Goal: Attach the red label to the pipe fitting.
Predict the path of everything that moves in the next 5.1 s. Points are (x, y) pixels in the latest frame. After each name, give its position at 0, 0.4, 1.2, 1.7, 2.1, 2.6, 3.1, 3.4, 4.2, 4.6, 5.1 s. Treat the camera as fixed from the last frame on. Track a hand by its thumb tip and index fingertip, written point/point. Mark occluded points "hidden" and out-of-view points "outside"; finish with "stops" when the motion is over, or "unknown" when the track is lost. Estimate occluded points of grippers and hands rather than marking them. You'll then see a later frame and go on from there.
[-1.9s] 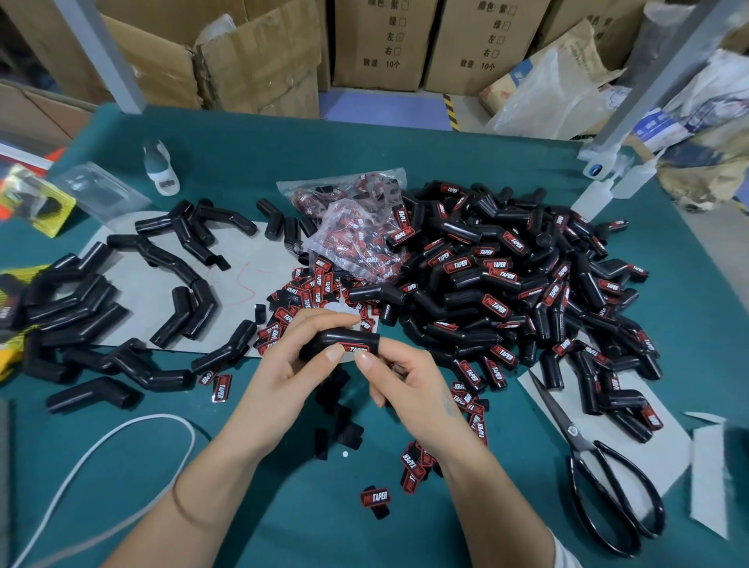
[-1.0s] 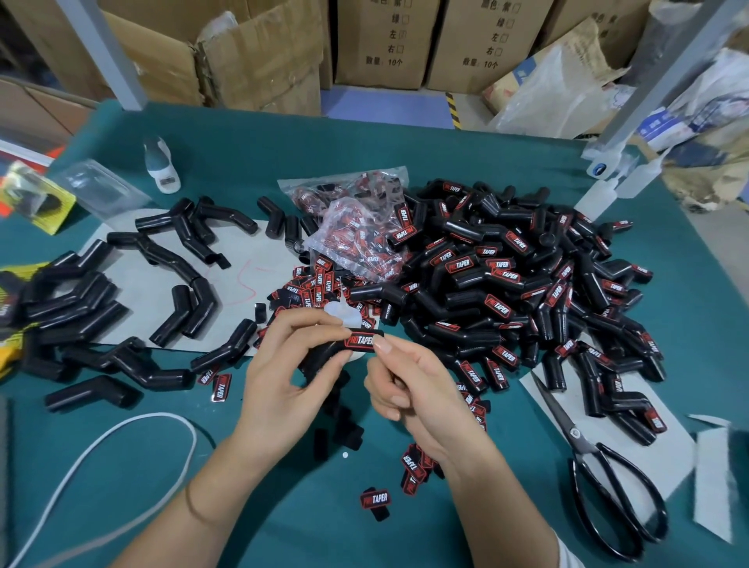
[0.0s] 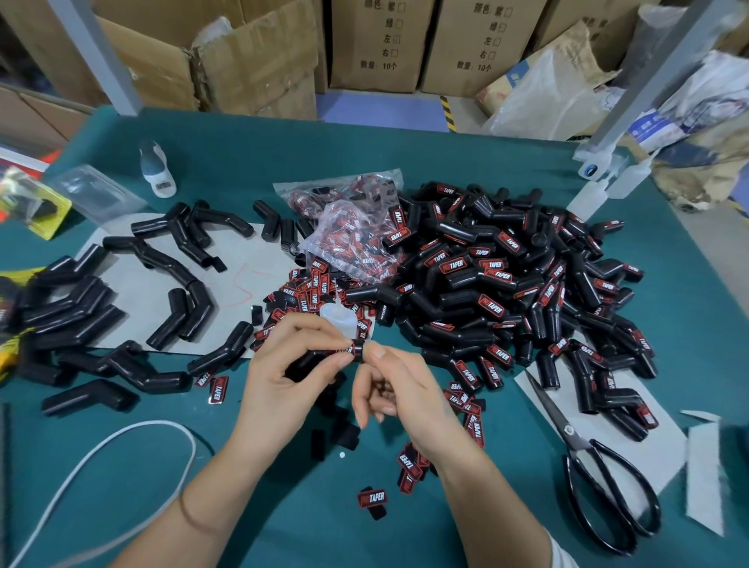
black pipe fitting with red label: (318, 357) (316, 363) (316, 365) (336, 348) (341, 353) (346, 353) (335, 345) (342, 351) (332, 335) (332, 334) (312, 331)
left hand: (345, 353)/(347, 347) (347, 356)/(353, 351) (345, 355)/(350, 350) (345, 356)/(340, 318) (345, 357)/(345, 315) (349, 358)/(347, 317) (343, 352)/(337, 314) (351, 363)/(348, 320) (320, 344)/(319, 327) (319, 342)/(322, 319) (322, 339)/(300, 305)
right hand: (366, 343)/(358, 396) (363, 347)/(355, 398) (370, 343)/(361, 410) (371, 335)/(354, 357) (346, 357)/(342, 346) (352, 357)/(354, 349) (364, 333)/(352, 365) (357, 347)/(350, 348) (365, 346)/(347, 365) (361, 348)/(342, 346) (357, 339)/(324, 343)

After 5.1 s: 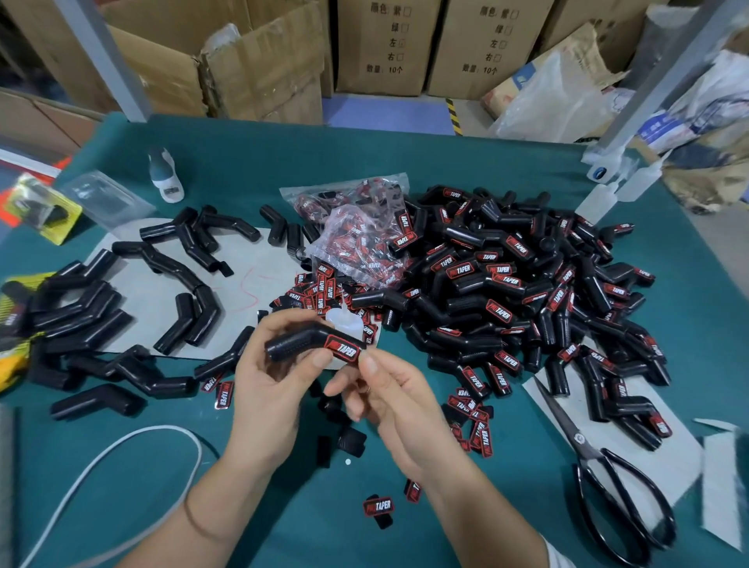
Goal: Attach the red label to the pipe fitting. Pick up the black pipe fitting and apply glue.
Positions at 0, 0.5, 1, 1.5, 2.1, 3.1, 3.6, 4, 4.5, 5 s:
black pipe fitting with red label: (318, 337) (328, 345) (336, 342) (341, 337) (318, 318) (325, 326) (300, 311) stops
white needle-tip glue bottle: (344, 322) (344, 322) (344, 322) (344, 322) (344, 322) (428, 313) (451, 321) (430, 340) stops
left hand: (329, 345)/(306, 311) (332, 369)/(331, 329) (341, 357)/(343, 318) (338, 352)/(334, 299) (310, 332)/(299, 280) (318, 335)/(306, 283) (296, 323)/(266, 275) (289, 315)/(252, 274) stops
right hand: (363, 346)/(331, 349) (366, 359)/(360, 338) (358, 369)/(357, 351) (356, 371)/(354, 357) (404, 341)/(393, 333) (430, 312)/(424, 291) (461, 326)/(468, 306) (430, 343)/(442, 317) (426, 346)/(436, 321) (429, 347)/(438, 323)

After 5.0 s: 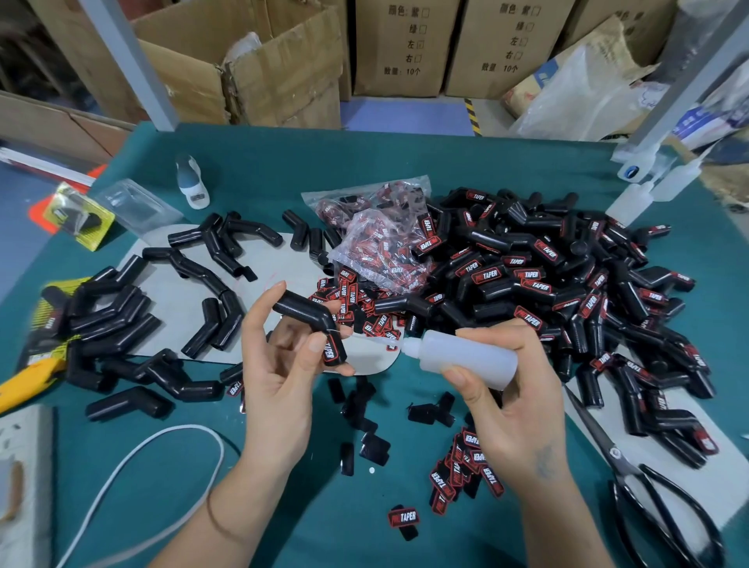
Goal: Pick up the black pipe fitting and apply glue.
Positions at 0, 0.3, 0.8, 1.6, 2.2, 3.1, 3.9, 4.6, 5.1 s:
black pipe fitting with red label: (320, 316) (321, 317) (321, 317) (320, 317) (320, 317) (336, 326) (339, 327) (349, 332) (354, 333)
white needle-tip glue bottle: (466, 360) (464, 359) (465, 361) (467, 361) (447, 329) (407, 348) (421, 351) stops
left hand: (314, 327)/(277, 283) (315, 327)/(278, 284) (316, 328)/(279, 284) (317, 326)/(278, 282) (318, 332)/(285, 282) (336, 335)/(312, 288) (339, 339)/(321, 291) (350, 346)/(333, 298) (356, 344)/(339, 296)
right hand: (458, 357)/(468, 332) (454, 358)/(465, 333) (458, 358)/(466, 332) (458, 359)/(468, 332) (438, 336)/(455, 320) (400, 353)/(408, 334) (411, 346)/(431, 308) (358, 384)/(369, 353) (356, 386)/(370, 350)

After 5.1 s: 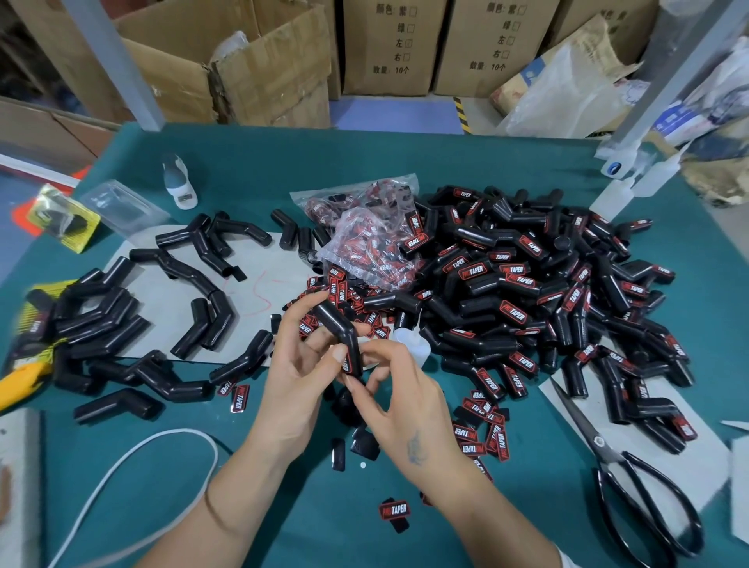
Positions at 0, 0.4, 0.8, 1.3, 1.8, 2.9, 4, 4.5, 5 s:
black pipe fitting with red label: (343, 330) (340, 329) (340, 330) (340, 330) (343, 331) (352, 337) stops
left hand: (346, 341)/(328, 294) (344, 340)/(320, 301) (342, 338)/(320, 299) (342, 340)/(320, 299) (342, 341)/(322, 298) (340, 342)/(329, 313) (338, 347)/(330, 317) (337, 348)/(335, 324) (340, 348)/(339, 324)
right hand: (346, 383)/(359, 346) (354, 375)/(359, 343) (356, 375)/(356, 346) (353, 376)/(358, 346) (353, 379)/(361, 351) (368, 355)/(368, 339) (374, 359)/(372, 342) stops

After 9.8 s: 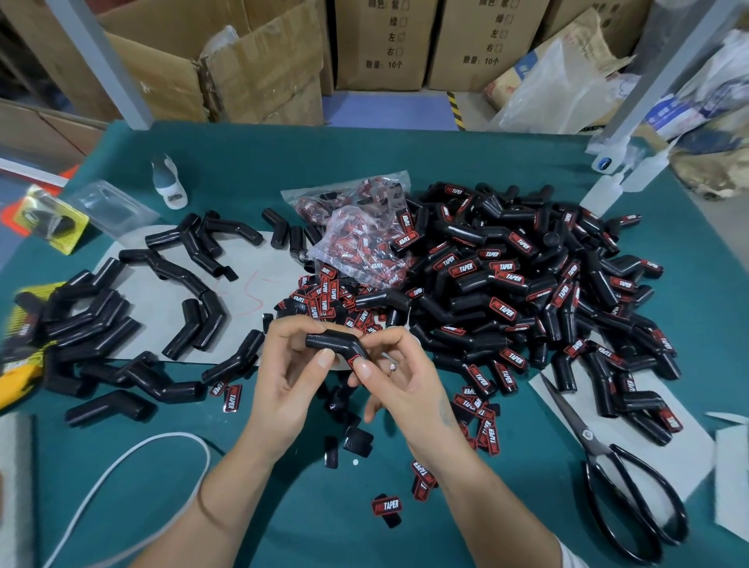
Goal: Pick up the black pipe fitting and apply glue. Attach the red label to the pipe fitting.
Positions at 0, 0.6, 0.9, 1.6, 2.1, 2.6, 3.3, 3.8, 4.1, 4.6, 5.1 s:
black pipe fitting with red label: (344, 343) (345, 344) (346, 344) (352, 347) (355, 347) (354, 348) (371, 339) (492, 255) (502, 237) stops
plain black pipe fitting: (240, 361) (240, 361) (240, 361) (240, 361) (240, 361) (240, 361) (240, 361) (240, 361) (257, 333) (247, 338) (248, 316)
left hand: (325, 348)/(319, 324) (325, 346)/(315, 324) (326, 345)/(316, 325) (331, 357)/(319, 338) (336, 355)/(320, 337) (331, 356)/(318, 337) (339, 357)/(319, 319) (287, 327)/(293, 307) (285, 335)/(275, 317) (279, 334)/(260, 323) (263, 317)/(262, 284)
right hand: (357, 358)/(361, 343) (358, 361)/(360, 345) (360, 363)/(360, 345) (364, 354)/(362, 337) (368, 355)/(367, 337) (367, 356)/(365, 338) (384, 355)/(397, 328) (508, 265)/(517, 258) (519, 268)/(537, 247) (392, 353)/(409, 312) (407, 341)/(405, 312)

